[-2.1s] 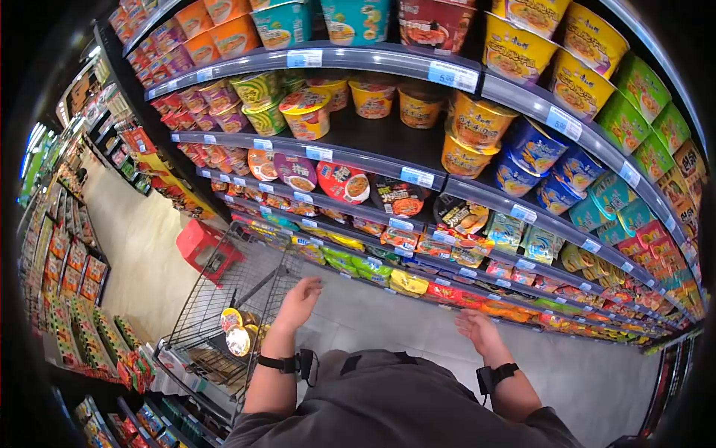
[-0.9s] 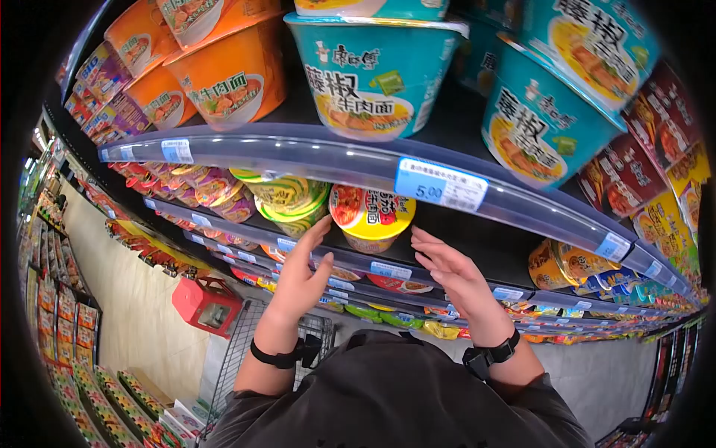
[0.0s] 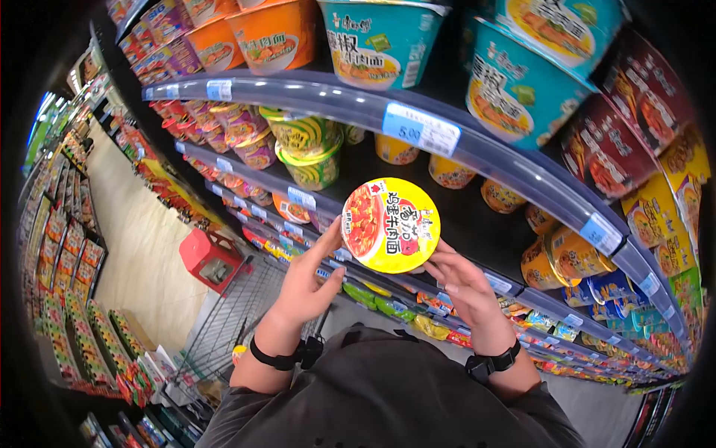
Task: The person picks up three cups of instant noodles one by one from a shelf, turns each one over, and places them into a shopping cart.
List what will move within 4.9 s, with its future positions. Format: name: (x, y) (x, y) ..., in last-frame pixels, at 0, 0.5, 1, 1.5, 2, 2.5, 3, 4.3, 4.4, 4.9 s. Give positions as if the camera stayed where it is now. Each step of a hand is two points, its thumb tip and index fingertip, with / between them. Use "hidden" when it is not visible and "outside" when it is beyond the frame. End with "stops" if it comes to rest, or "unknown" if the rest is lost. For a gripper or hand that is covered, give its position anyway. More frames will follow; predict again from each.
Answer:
yellow tomato noodle cup: (390, 226) (393, 373) (422, 408) outside outside (224, 437) (213, 377) (233, 363) stops
golden-orange beef noodle cup: (255, 386) (255, 386) (255, 386) (255, 386) (255, 386) (255, 386) (255, 386) (250, 400) (245, 404) (241, 444)
left hand: (339, 272)/(339, 220) (365, 420)/(356, 388) outside/(393, 423) outside outside outside/(209, 438) (208, 391)/(208, 384) (235, 404)/(235, 399) (230, 410)/(228, 403) outside/(206, 436)
right hand: (449, 291)/(431, 254) (459, 394)/(435, 368) (474, 418)/(453, 391) outside/(382, 432) outside/(271, 445) (239, 447)/(236, 428) (219, 377)/(221, 367) (253, 391)/(258, 386) (249, 395)/(254, 390) (251, 433)/(256, 431)

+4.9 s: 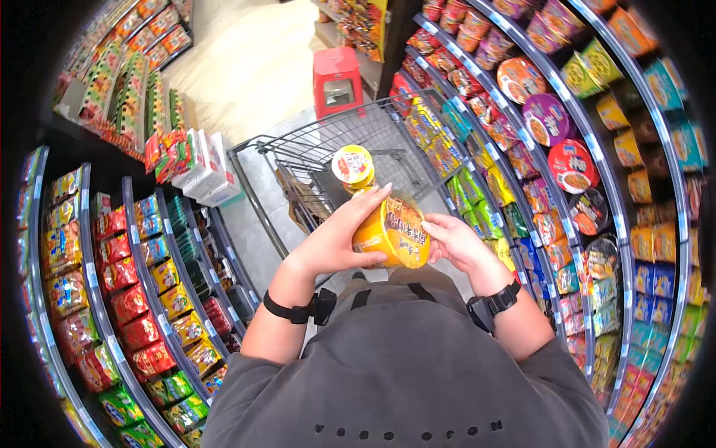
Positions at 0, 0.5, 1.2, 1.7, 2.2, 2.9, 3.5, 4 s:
golden-orange beef noodle cup: (393, 233) (501, 227) (607, 239) (641, 211) (637, 200) stops
left hand: (383, 257)/(389, 188) (511, 230)/(498, 175) (607, 240)/(609, 212) (636, 220)/(642, 186) (637, 202)/(645, 177) (634, 213)/(644, 177) (575, 210)/(585, 183) (465, 189)/(462, 150)
right hand: (424, 222)/(413, 227) (539, 243)/(513, 237) (616, 277)/(613, 256) (644, 255)/(649, 236) (644, 229)/(650, 219) (639, 269)/(639, 253) (601, 276)/(597, 261) (559, 247)/(548, 230)

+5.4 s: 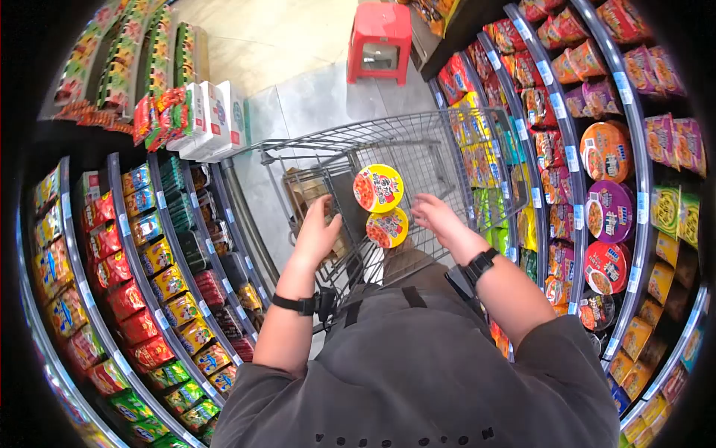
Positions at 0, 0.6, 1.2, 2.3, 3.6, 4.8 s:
yellow tomato noodle cup: (378, 188) (379, 191) (381, 281) (556, 345) (664, 284) (661, 265)
left hand: (339, 217)/(328, 197) (363, 201)/(353, 181) (362, 329)/(352, 272) (554, 357)/(570, 323) (662, 278)/(677, 263) (617, 314)/(631, 302)
right hand: (415, 207)/(413, 197) (406, 194)/(400, 187) (430, 272)/(413, 265) (554, 376)/(560, 348) (649, 323)/(663, 307) (603, 360)/(610, 344)

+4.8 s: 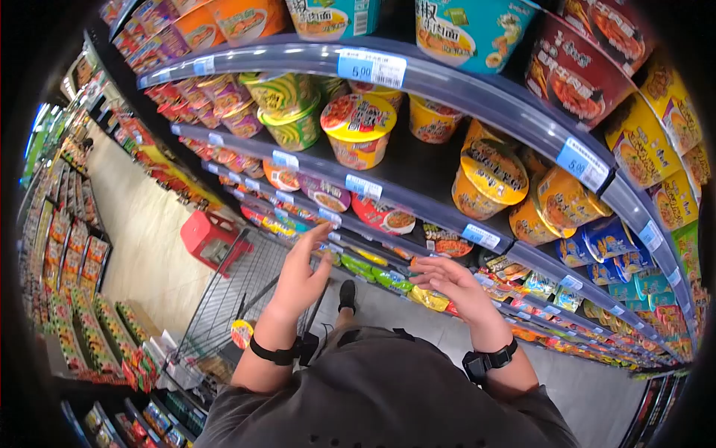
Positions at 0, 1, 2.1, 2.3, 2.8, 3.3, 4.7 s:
yellow tomato noodle cup: (269, 352) (269, 352) (269, 352) (269, 352) (266, 354) (267, 362) (209, 392)
left hand: (326, 254)/(327, 224) (222, 380)/(208, 358) (202, 402)/(195, 391) (215, 384)/(212, 375) (257, 361)/(258, 360) (255, 365)/(256, 361) (210, 413)/(179, 372)
right hand: (431, 282)/(419, 260) (323, 365)/(312, 356) (229, 378)/(230, 376) (236, 352)/(237, 354) (260, 351)/(266, 352) (266, 359)/(271, 359) (229, 404)/(229, 387)

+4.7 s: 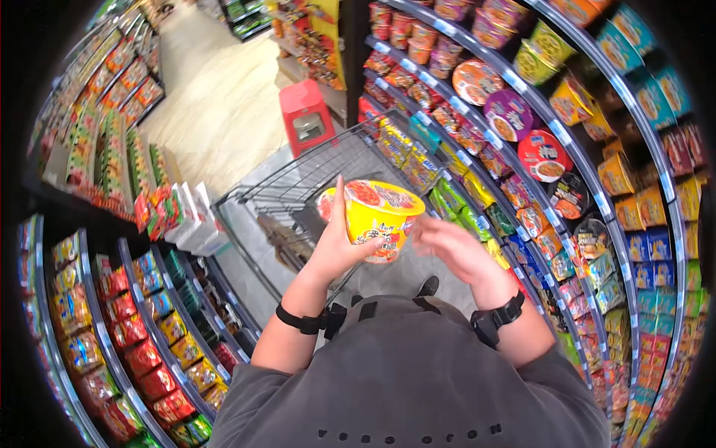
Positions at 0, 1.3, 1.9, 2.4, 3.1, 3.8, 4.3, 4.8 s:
yellow tomato noodle cup: (379, 218) (589, 155) (593, 146) (591, 144) (592, 139) stops
left hand: (384, 243)/(339, 180) (596, 175)/(592, 136) (595, 156)/(593, 122) (593, 151)/(591, 119) (592, 146)/(594, 120) (570, 181)/(574, 159) (544, 200)/(546, 176) (438, 232)/(432, 198)
right hand: (423, 236)/(409, 221) (610, 204)/(612, 179) (611, 182)/(615, 163) (604, 173)/(612, 157) (605, 174)/(609, 157) (594, 233)/(586, 222) (577, 245)/(569, 237) (533, 245)/(519, 239)

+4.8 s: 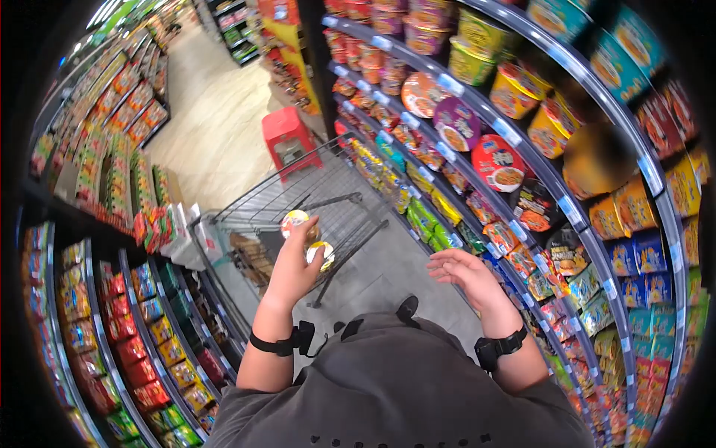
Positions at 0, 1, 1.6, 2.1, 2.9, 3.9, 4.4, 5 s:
yellow tomato noodle cup: (295, 223) (295, 223) (295, 223) (296, 225) (285, 235) (289, 264) (429, 200) (527, 105)
left hand: (323, 251)/(316, 219) (205, 305)/(196, 289) (255, 241)/(251, 232) (286, 234)/(286, 232) (265, 238)/(264, 231) (277, 274)/(263, 237) (425, 213)/(411, 164) (518, 139)/(499, 81)
right hand: (446, 264)/(434, 258) (281, 272)/(277, 272) (310, 214)/(309, 220) (303, 217)/(308, 220) (300, 228)/(306, 233) (309, 272)/(308, 262) (456, 223)/(448, 208) (554, 163)/(559, 124)

